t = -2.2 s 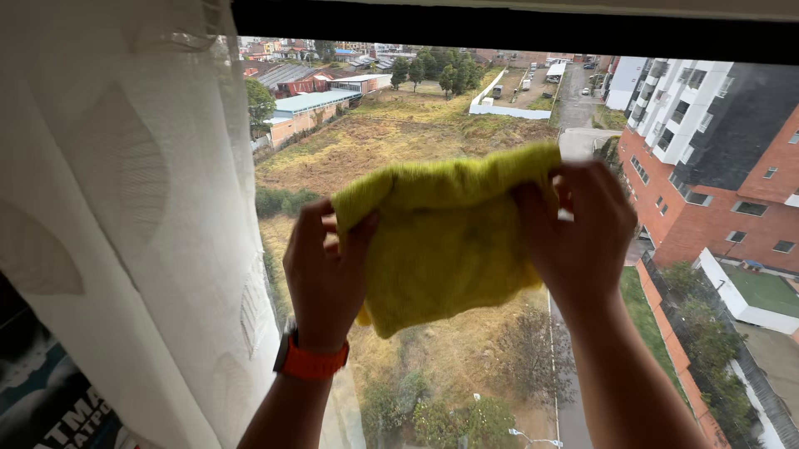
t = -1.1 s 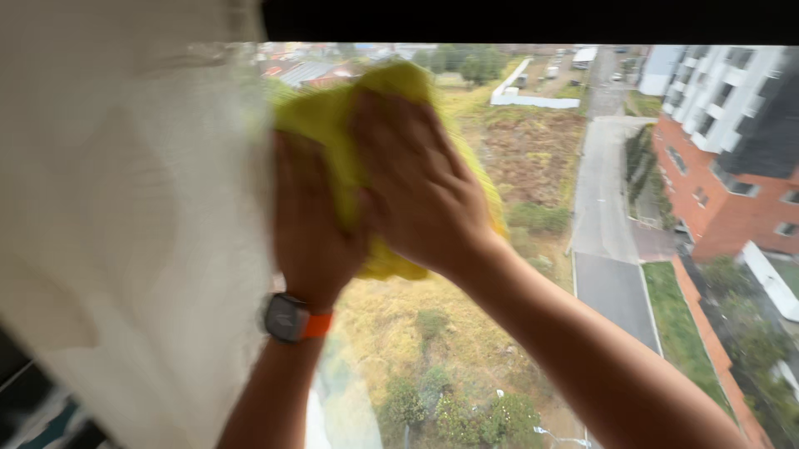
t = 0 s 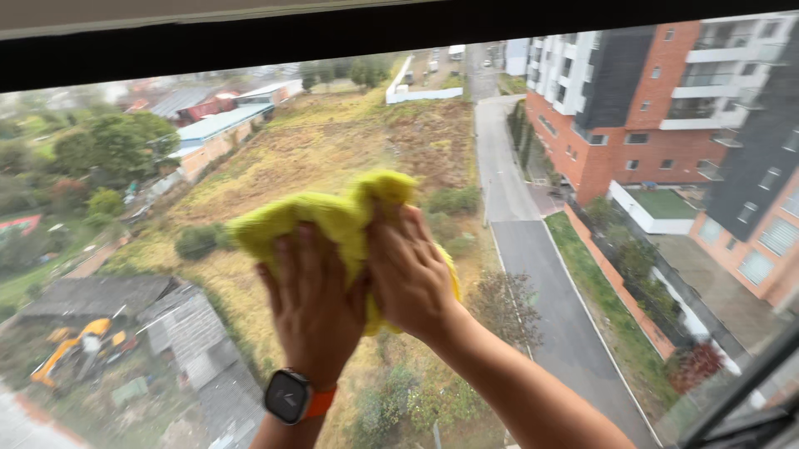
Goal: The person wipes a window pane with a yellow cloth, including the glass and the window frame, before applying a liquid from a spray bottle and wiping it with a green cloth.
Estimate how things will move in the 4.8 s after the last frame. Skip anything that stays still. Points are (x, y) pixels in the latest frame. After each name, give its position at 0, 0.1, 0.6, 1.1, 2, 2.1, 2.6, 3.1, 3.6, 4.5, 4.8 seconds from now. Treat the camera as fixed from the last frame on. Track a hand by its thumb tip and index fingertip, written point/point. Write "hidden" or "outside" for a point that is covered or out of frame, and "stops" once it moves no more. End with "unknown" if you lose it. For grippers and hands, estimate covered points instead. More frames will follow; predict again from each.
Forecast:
yellow microfiber cloth: (343, 249) (327, 202) (421, 244) (538, 263) (475, 191) (540, 173) (368, 238) (513, 171) (441, 213) (333, 324) (136, 308)
left hand: (370, 270)/(331, 232) (363, 224)/(313, 190) (440, 275)/(406, 232) (540, 300)/(552, 258) (515, 230)/(486, 191) (547, 221)/(542, 167) (401, 274)/(368, 237) (494, 232)/(499, 180) (429, 266)/(427, 220) (321, 359)/(316, 326) (158, 360)/(130, 332)
right hand: (378, 259)/(366, 229) (363, 209)/(351, 174) (442, 256)/(433, 230) (552, 282)/(570, 241) (512, 208)/(517, 167) (560, 206)/(584, 169) (399, 260)/(397, 240) (539, 211)/(571, 170) (447, 257)/(473, 223) (337, 341)/(341, 310) (149, 351)/(148, 294)

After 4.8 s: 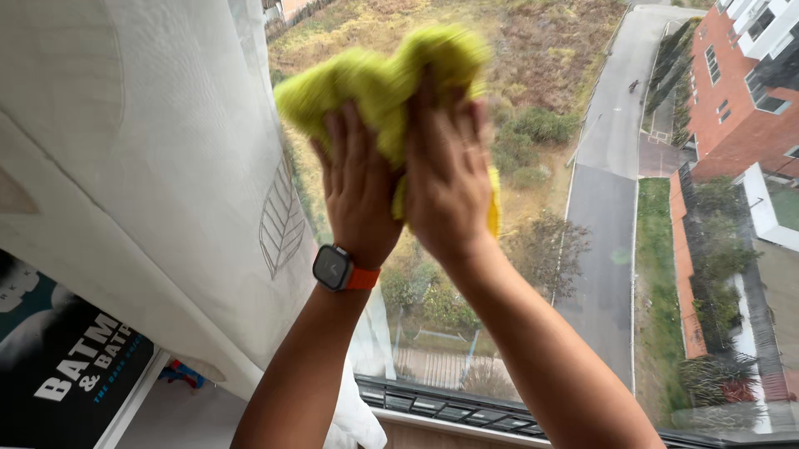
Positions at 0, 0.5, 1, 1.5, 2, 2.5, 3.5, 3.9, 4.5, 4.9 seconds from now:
yellow microfiber cloth: (393, 112) (354, 159) (476, 168) (550, 204) (619, 219) (593, 240) (739, 273) (775, 248) (755, 280) (651, 255)
left hand: (388, 166)/(375, 133) (359, 195)/(344, 162) (501, 210)/(480, 175) (564, 237)/(549, 203) (629, 255)/(616, 218) (582, 272)/(574, 236) (722, 301)/(751, 275) (761, 279)/(781, 251) (711, 311)/(742, 291) (630, 288)/(636, 264)
right hand: (399, 154)/(416, 101) (366, 195)/(353, 178) (517, 207)/(513, 184) (593, 239)/(589, 217) (640, 257)/(650, 236) (601, 263)/(644, 246) (727, 295)/(774, 273) (758, 259)/outside (726, 301)/(775, 289) (625, 274)/(673, 253)

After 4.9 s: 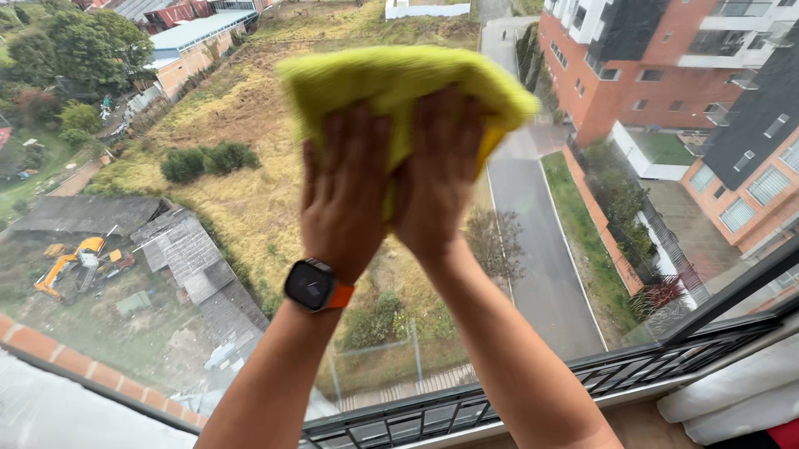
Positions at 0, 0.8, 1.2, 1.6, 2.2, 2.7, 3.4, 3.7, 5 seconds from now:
yellow microfiber cloth: (402, 115) (303, 210) (161, 189) (209, 239) (246, 240) (359, 247) (492, 200) (583, 222) (433, 286)
left hand: (403, 171)/(383, 128) (307, 244)/(299, 215) (186, 230)/(142, 209) (239, 262)/(195, 246) (278, 264)/(235, 244) (380, 273)/(361, 247) (514, 231)/(501, 207) (585, 250)/(606, 222) (429, 315)/(440, 298)
right hand: (395, 156)/(427, 104) (319, 224)/(301, 214) (166, 218)/(131, 203) (226, 263)/(193, 251) (273, 266)/(250, 250) (388, 275)/(375, 255) (525, 221)/(517, 201) (586, 245)/(601, 227) (462, 300)/(446, 291)

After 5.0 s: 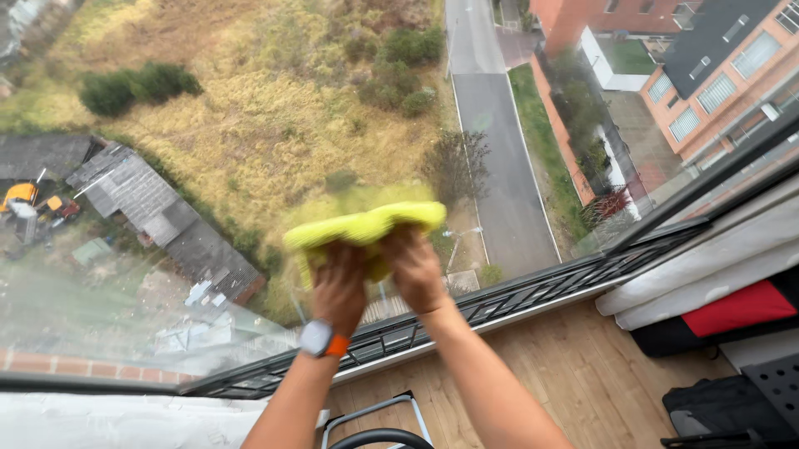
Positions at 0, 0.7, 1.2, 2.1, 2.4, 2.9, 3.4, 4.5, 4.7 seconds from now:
yellow microfiber cloth: (362, 237) (306, 224) (178, 257) (199, 243) (391, 178) (438, 249) outside outside outside
step stool with black handle: (375, 437) (375, 437) (375, 437) (375, 437) (375, 437) (375, 437) (375, 437) outside outside
left hand: (361, 268)/(372, 249) (284, 266)/(287, 237) (162, 302)/(158, 272) (239, 264)/(210, 252) (385, 214)/(388, 186) (454, 269)/(461, 249) outside outside outside
right hand: (393, 251)/(374, 243) (321, 241)/(311, 220) (201, 279)/(183, 260) (219, 267)/(196, 252) (409, 198)/(403, 177) (453, 264)/(459, 245) outside outside outside

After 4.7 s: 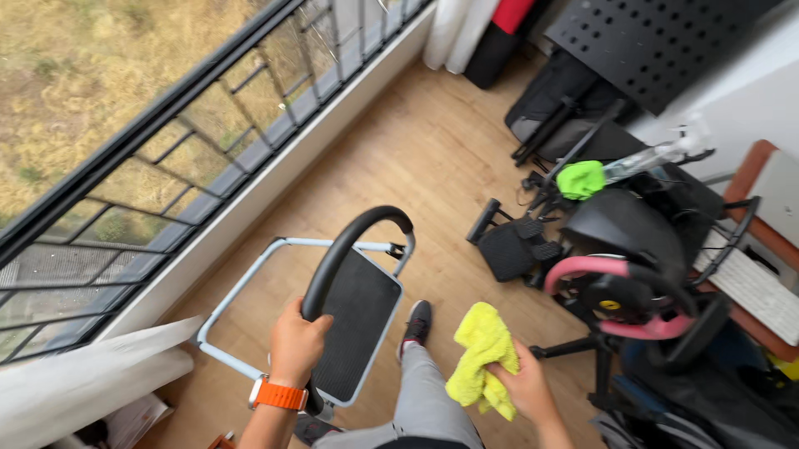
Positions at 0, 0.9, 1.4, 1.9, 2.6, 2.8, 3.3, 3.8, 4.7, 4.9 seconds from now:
yellow microfiber cloth: (482, 359) (509, 227) (464, 158) (310, 215) outside outside hidden outside outside outside
step stool with black handle: (343, 318) (440, 132) (409, 122) stops
left hand: (329, 317)/(323, 313) (406, 107)/(397, 107) (413, 97)/(415, 100) (299, 212)/(272, 182) outside outside unknown
right hand: (481, 356)/(484, 335) (509, 224)/(520, 210) (465, 162)/(468, 137) (337, 170)/(319, 136) outside/(5, 249) outside unknown

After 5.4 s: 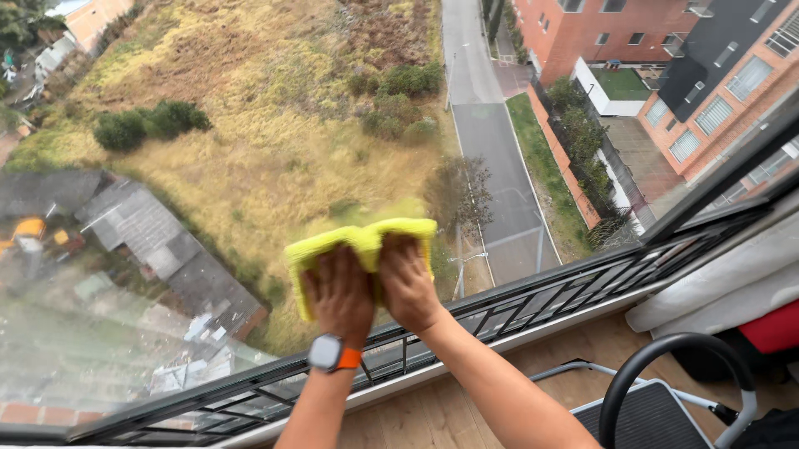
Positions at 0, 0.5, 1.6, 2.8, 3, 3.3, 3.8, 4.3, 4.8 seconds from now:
yellow microfiber cloth: (360, 259) (449, 201) (372, 231) (19, 316) outside (56, 409) (273, 320) (353, 245) (396, 252)
left hand: (366, 274)/(357, 247) (459, 221)/(458, 192) (367, 261)/(383, 235) (55, 316)/(4, 297) (12, 354)/outside (126, 387)/(85, 383) (287, 331)/(277, 310) (367, 268)/(367, 237) (411, 278)/(421, 248)
right hand: (381, 271)/(373, 252) (466, 217)/(489, 188) (396, 227)/(419, 214) (19, 334)/(17, 304) (1, 371)/outside (102, 414)/(72, 410) (303, 329)/(293, 306) (387, 254)/(392, 236) (434, 266)/(433, 241)

